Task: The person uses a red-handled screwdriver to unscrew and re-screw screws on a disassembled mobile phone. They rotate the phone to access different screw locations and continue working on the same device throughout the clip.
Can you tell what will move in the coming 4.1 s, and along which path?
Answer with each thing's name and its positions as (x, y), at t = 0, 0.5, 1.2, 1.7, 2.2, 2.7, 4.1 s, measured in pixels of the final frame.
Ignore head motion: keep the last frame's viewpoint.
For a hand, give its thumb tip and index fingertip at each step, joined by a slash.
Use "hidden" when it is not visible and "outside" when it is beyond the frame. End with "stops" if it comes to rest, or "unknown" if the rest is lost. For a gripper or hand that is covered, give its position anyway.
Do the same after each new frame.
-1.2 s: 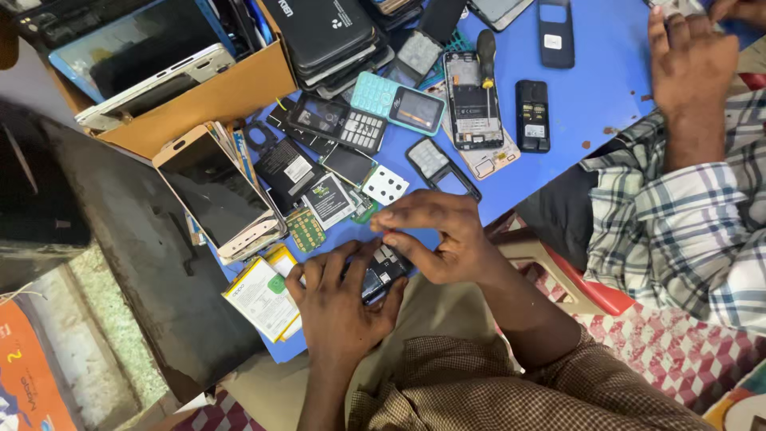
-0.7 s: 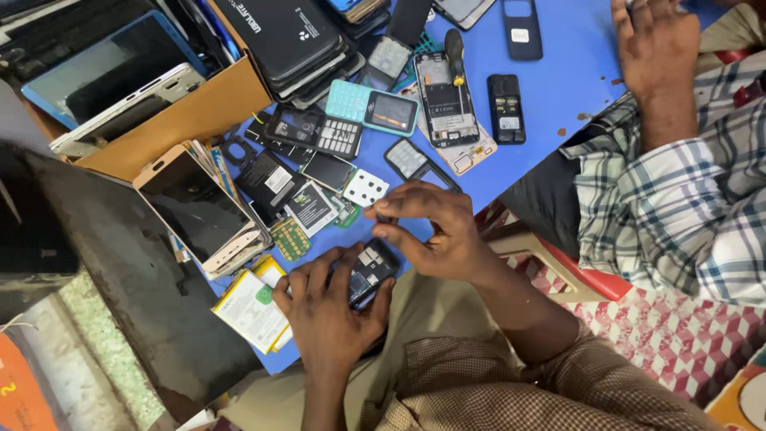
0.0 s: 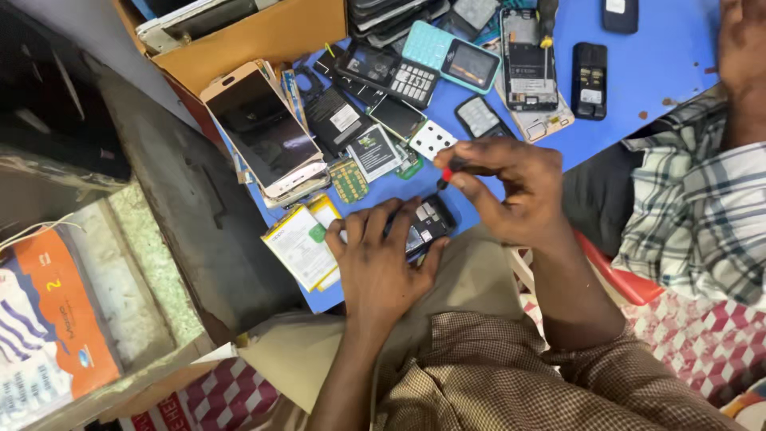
red and black screwdriver: (452, 170) (448, 175) (451, 168) (449, 173) (459, 159) (466, 157) (577, 114)
black phone with open back: (415, 231) (417, 228) (414, 227) (414, 228) (415, 227) (415, 227) (381, 233)
left hand: (442, 244)/(411, 204) (445, 242)/(414, 201) (443, 239)/(408, 203) (440, 240)/(408, 203) (439, 240)/(408, 203) (438, 241)/(408, 206) (464, 180)/(457, 170)
right hand: (451, 184)/(459, 151) (443, 188)/(458, 161) (446, 180)/(463, 147) (452, 183)/(463, 161) (449, 187)/(470, 136) (459, 183)/(479, 131) (571, 114)/(639, 81)

